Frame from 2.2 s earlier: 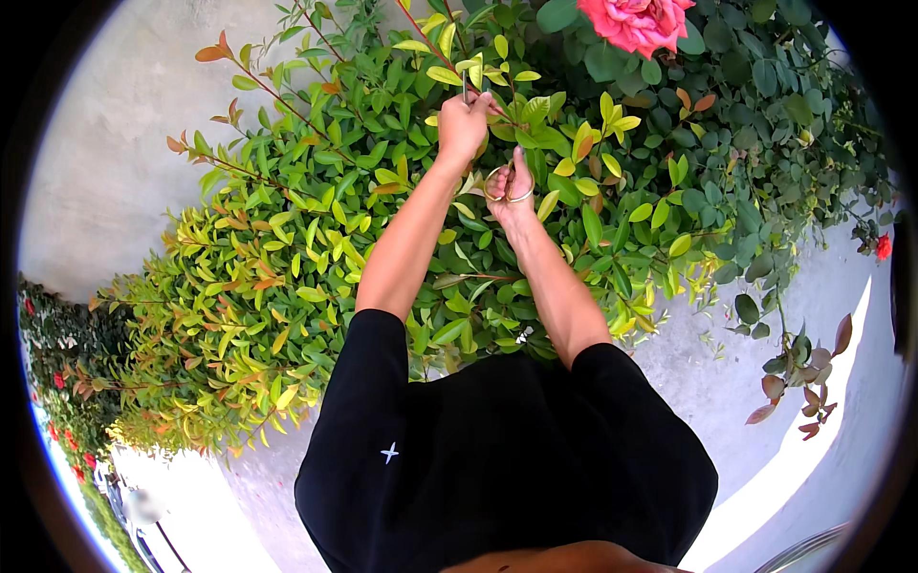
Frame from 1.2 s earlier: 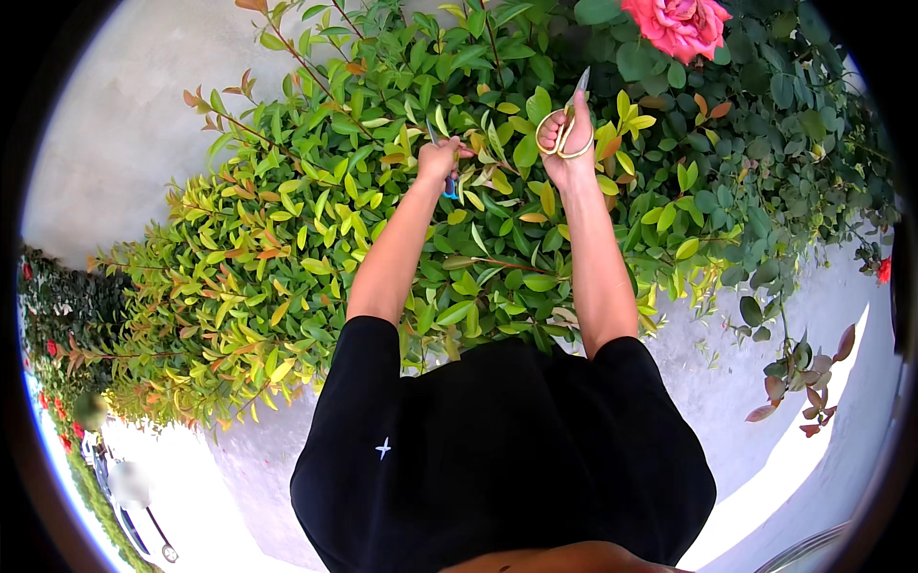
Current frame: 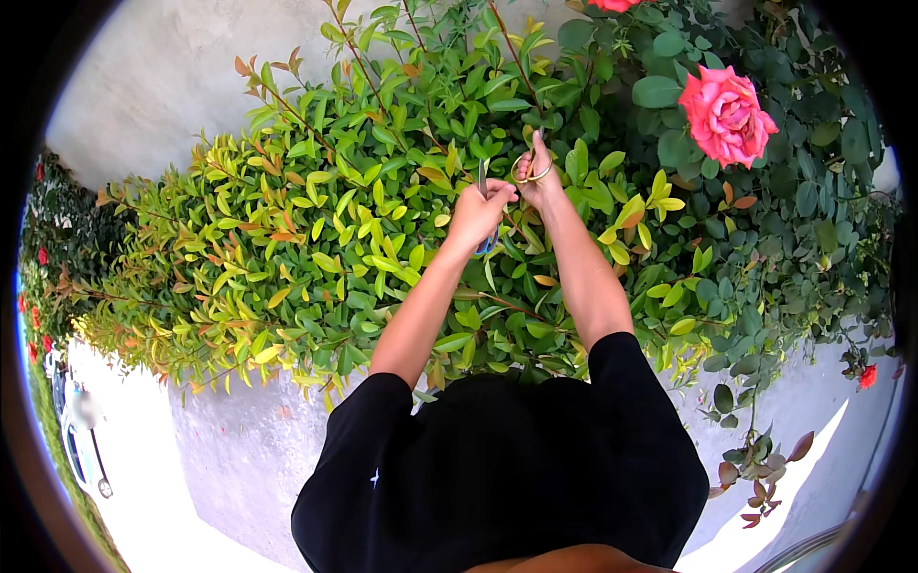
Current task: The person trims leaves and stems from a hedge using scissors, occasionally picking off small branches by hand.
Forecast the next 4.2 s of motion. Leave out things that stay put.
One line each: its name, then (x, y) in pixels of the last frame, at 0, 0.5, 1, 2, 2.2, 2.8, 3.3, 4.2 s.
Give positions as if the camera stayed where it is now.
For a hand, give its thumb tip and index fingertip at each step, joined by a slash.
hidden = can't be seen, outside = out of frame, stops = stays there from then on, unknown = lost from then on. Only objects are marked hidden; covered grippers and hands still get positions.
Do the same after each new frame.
gold-handled metal scissors: (532, 160) (588, 143) (592, 156) (579, 135) (571, 143) (583, 141) (568, 140) (574, 132)
blue-handled scissors: (483, 215) (493, 205) (497, 164) (497, 200) (504, 207) (567, 178) (573, 172) (573, 164)
long red-stemmed leafy shoot: (514, 52) (504, 93) (491, 121) (466, 173) stops
left hand: (511, 189)/(514, 192) (520, 180)/(525, 186) (520, 172)/(513, 172) (515, 203)/(511, 205) (524, 178)/(522, 183) (561, 135)/(572, 156) (549, 128)/(577, 145) (555, 126)/(572, 142)
right hand: (539, 130)/(532, 156) (583, 131)/(586, 156) (576, 171)/(608, 183) (574, 140)/(582, 139) (568, 139)/(576, 149) (575, 147)/(594, 159) (563, 136)/(578, 144) (567, 132)/(578, 139)

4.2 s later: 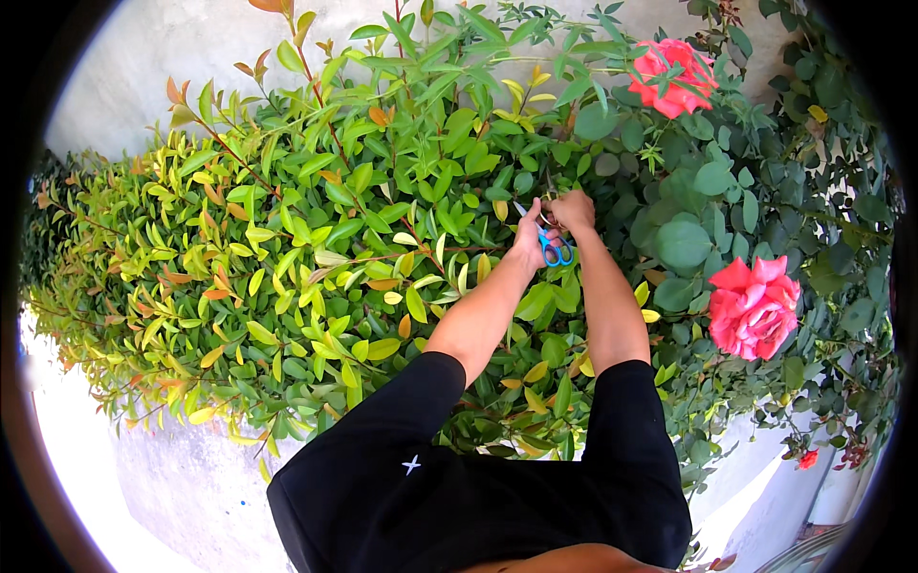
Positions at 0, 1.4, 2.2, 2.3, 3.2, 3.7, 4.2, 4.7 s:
gold-handled metal scissors: (552, 203) (547, 199) (548, 194) (548, 195) (519, 183) (400, 213) (379, 266) (395, 239)
blue-handled scissors: (545, 241) (548, 238) (547, 232) (548, 232) (463, 259) (292, 380) (270, 349) (266, 354)
left hand: (534, 195)/(549, 217) (525, 191)/(550, 214) (530, 184)/(549, 211) (530, 185)/(549, 211) (497, 209)/(491, 233) (319, 372)/(311, 377) (286, 345)/(283, 350) (278, 355)/(275, 356)
right hand: (546, 203)/(555, 212) (544, 191)/(553, 206) (543, 190)/(552, 205) (545, 191)/(553, 205) (504, 187)/(522, 196) (399, 236)/(426, 203) (360, 296)/(410, 263) (376, 244)/(420, 247)

